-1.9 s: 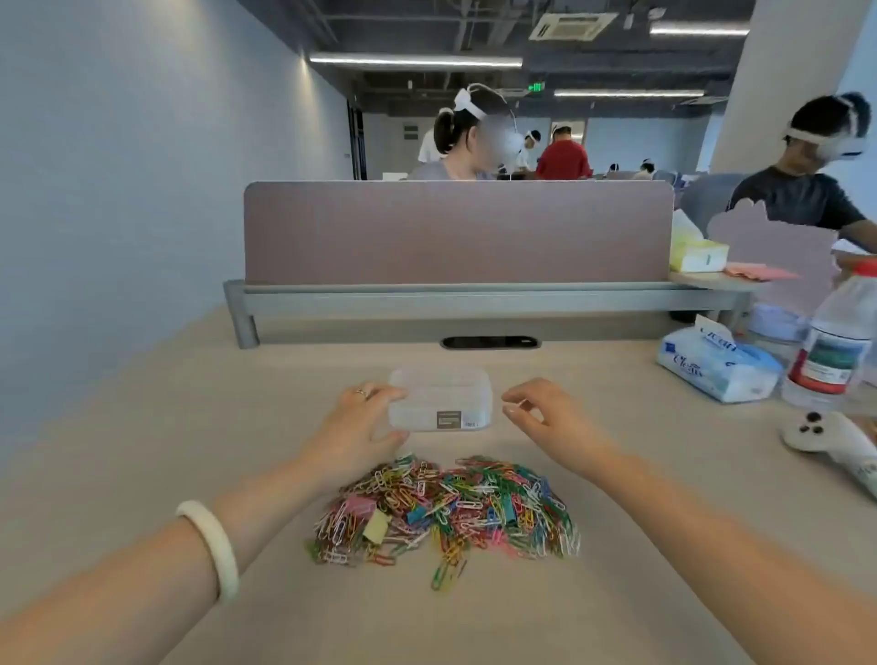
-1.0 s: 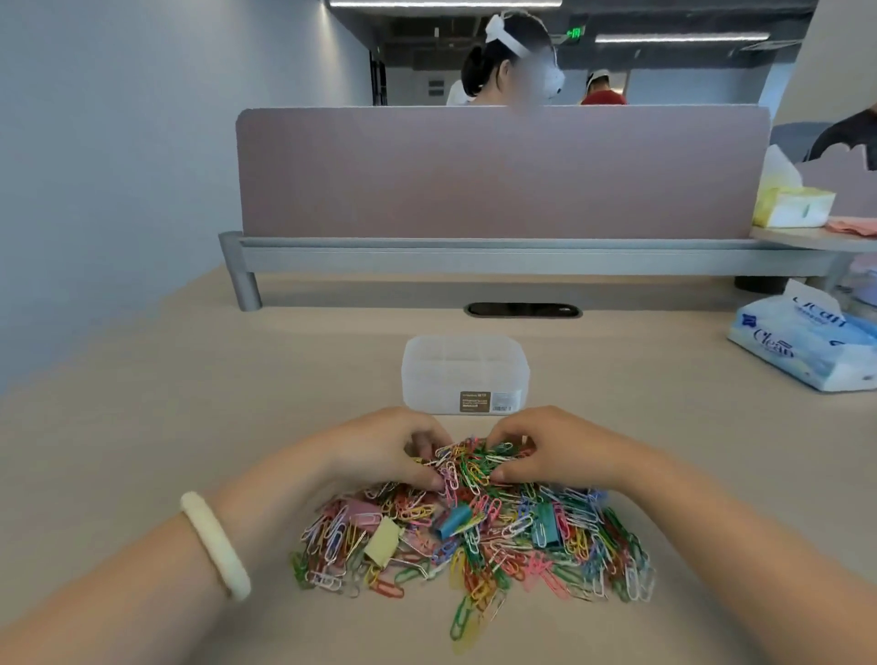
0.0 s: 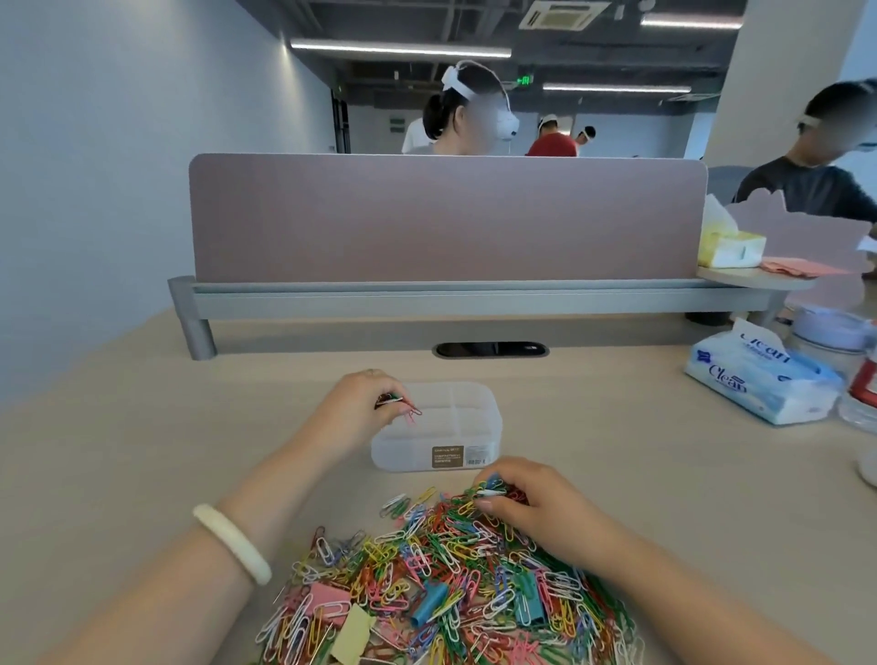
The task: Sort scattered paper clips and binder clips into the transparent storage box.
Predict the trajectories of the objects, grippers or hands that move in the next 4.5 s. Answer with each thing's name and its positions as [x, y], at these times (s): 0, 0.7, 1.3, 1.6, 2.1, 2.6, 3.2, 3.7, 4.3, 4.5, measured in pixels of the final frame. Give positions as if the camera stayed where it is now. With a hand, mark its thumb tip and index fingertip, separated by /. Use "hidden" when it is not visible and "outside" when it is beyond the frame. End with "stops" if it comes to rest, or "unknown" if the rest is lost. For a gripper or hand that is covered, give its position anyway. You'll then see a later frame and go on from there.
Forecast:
left hand: [408, 406]/[417, 409] [400, 435]/[406, 434] [386, 484]/[390, 490] [372, 488]/[381, 494] [422, 578]/[427, 512] [418, 541]/[420, 505] [399, 437]/[395, 431] [395, 431]/[403, 417] [379, 474]/[376, 410] [386, 489]/[383, 448]
right hand: [473, 497]/[465, 490] [471, 470]/[466, 473] [408, 418]/[411, 407] [416, 432]/[418, 418] [436, 570]/[427, 492] [443, 535]/[435, 506] [452, 509]/[447, 505] [452, 509]/[444, 505] [435, 423]/[431, 429] [411, 403]/[419, 408]

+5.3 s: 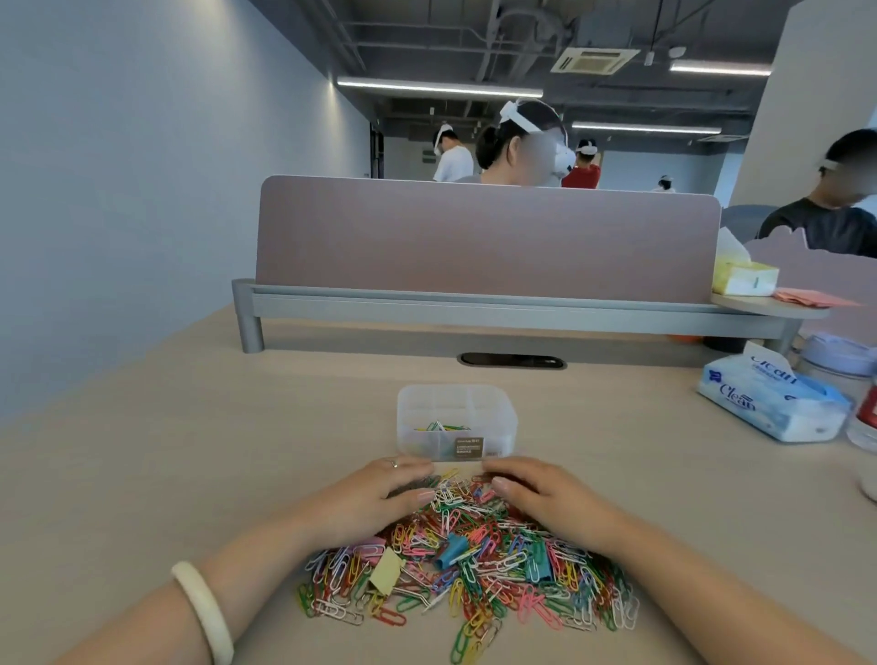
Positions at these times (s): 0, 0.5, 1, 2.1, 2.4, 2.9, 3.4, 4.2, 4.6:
left hand: [436, 493]/[445, 459] [434, 562]/[455, 480] [431, 527]/[442, 496] [440, 413]/[444, 407] [429, 413]/[433, 413] [417, 446]/[421, 450] [418, 484]/[432, 480] [456, 547]/[480, 487] [453, 537]/[465, 509]
right hand: [487, 480]/[474, 461] [497, 546]/[470, 487] [483, 518]/[468, 498] [488, 481]/[480, 471] [489, 474]/[480, 465] [468, 427]/[460, 422] [430, 384]/[427, 379] [491, 542]/[464, 475] [484, 524]/[472, 503]

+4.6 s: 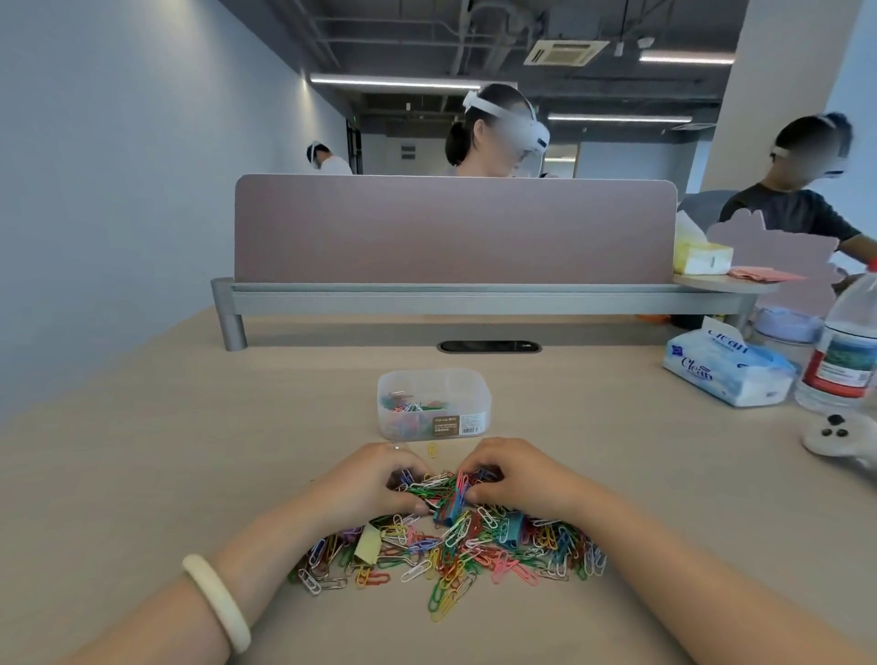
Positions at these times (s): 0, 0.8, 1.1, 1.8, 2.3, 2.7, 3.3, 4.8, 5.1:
pile of colorful paper clips: [452, 531] [447, 531] [447, 531] [447, 531] [447, 531] [447, 531] [438, 538] [426, 528] [426, 528]
left hand: [432, 506]/[442, 480] [413, 445]/[418, 447] [424, 382]/[416, 385] [421, 393]/[422, 387] [394, 449]/[402, 452] [384, 450]/[393, 454] [376, 584]/[422, 473] [405, 464]/[402, 460] [400, 459]/[399, 458]
right hand: [461, 493]/[449, 475] [465, 451]/[463, 455] [456, 457]/[454, 459] [463, 444]/[464, 445] [406, 363]/[403, 363] [412, 377]/[410, 376] [469, 567]/[436, 466] [442, 404]/[434, 406] [416, 371]/[413, 375]

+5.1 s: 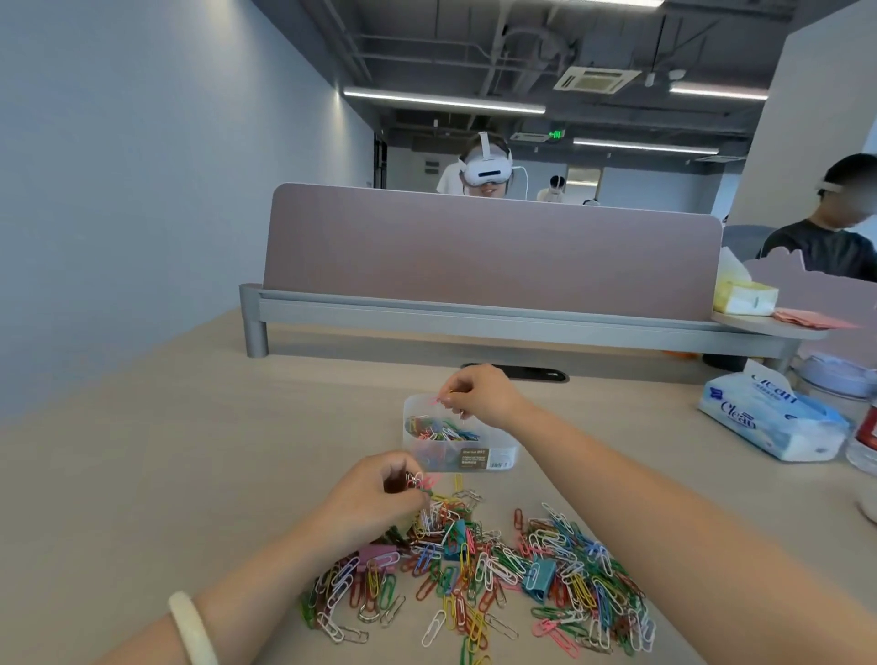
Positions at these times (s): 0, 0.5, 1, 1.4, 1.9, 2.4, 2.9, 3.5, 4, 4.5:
yellow binder clip: hidden hidden hidden [406, 515] [376, 480] [345, 475] [317, 471] stops
blue binder clip: [455, 539] [455, 539] [455, 539] [455, 556] [455, 563] [455, 558] [484, 546] [491, 541] [478, 539] [467, 509]
pile of colorful paper clips: [477, 573] [477, 573] [477, 573] [477, 573] [477, 573] [477, 573] [477, 573] [488, 591] [487, 592] [476, 583]
left hand: [431, 497]/[429, 495] [435, 494]/[426, 489] [438, 526]/[428, 513] [433, 481]/[400, 497] [394, 448]/[389, 472] [344, 461]/[329, 461] [436, 592]/[436, 489] [459, 535]/[468, 508] [453, 526]/[463, 508] [438, 501]/[447, 487]
right hand: [446, 398]/[442, 401] [462, 452]/[458, 450] [449, 538]/[441, 508] [446, 547]/[442, 521] [452, 550]/[453, 531] [453, 543]/[444, 522] [477, 536]/[469, 520] [499, 561]/[481, 508] [491, 526]/[483, 517] [494, 491]/[487, 485]

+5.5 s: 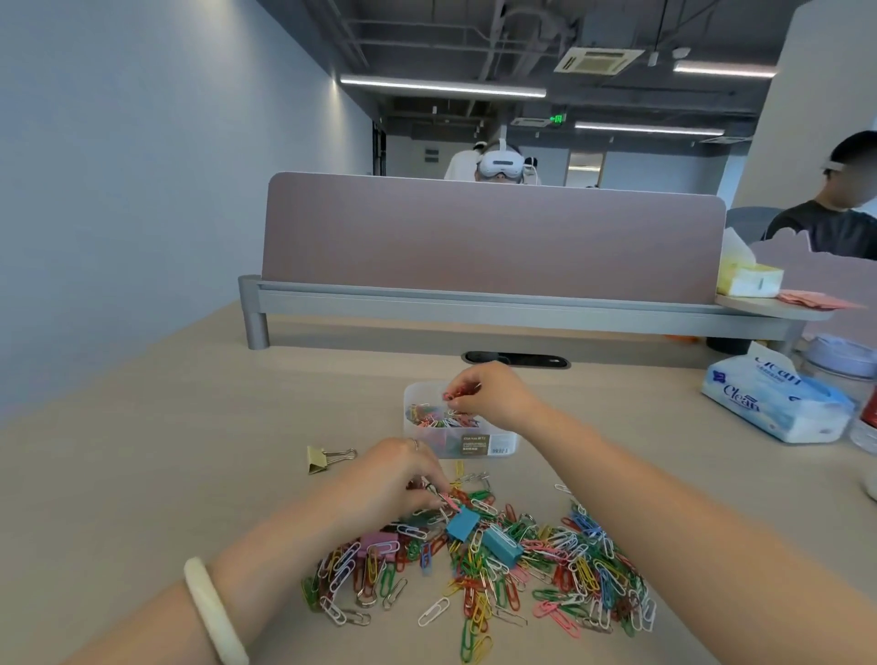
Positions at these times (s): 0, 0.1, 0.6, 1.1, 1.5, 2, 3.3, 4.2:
blue binder clip: [462, 524] [462, 524] [462, 524] [455, 528] [464, 515] [473, 477] [361, 438] [361, 438]
blue binder clip: [502, 546] [502, 546] [502, 546] [502, 546] [502, 546] [502, 546] [491, 488] [350, 418]
left hand: [446, 497]/[457, 483] [444, 492]/[453, 479] [443, 470]/[452, 450] [440, 396]/[444, 395] [434, 413]/[447, 416] [445, 472]/[457, 466] [339, 432]/[336, 443] [329, 416]/[315, 436]
right hand: [449, 402]/[446, 396] [447, 409]/[446, 403] [479, 444]/[471, 446] [449, 530]/[455, 497] [453, 530]/[451, 491] [475, 501]/[449, 461] [491, 512]/[477, 481] [466, 516]/[453, 489]

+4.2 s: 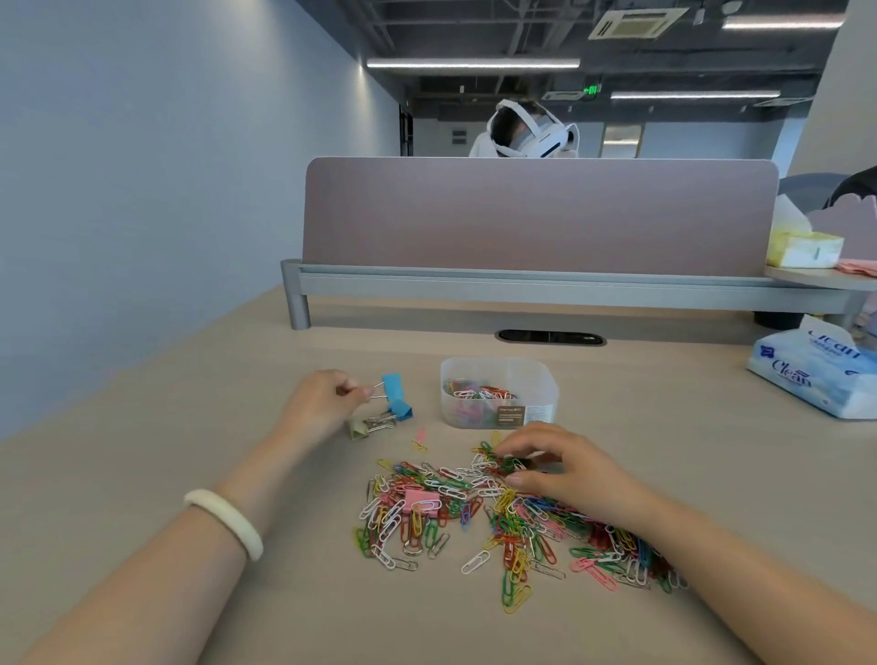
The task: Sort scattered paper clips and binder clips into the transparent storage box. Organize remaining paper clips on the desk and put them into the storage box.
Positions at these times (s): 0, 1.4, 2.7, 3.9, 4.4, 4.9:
blue binder clip: [392, 388] hidden [379, 429] stops
pink binder clip: [422, 502] [471, 458] [380, 404] [387, 406] stops
pile of colorful paper clips: [504, 521] [504, 521] [485, 518] [535, 524] [538, 523] [533, 505]
left hand: [371, 387]/[360, 405] [455, 432]/[441, 438] [359, 406]/[356, 418] [512, 475]/[505, 425] [486, 577]/[500, 449] [524, 527]/[521, 457]
right hand: [504, 478]/[491, 453] [464, 481]/[464, 454] [414, 514]/[394, 466] [568, 456]/[550, 435] [642, 592]/[602, 460] [546, 525]/[533, 445]

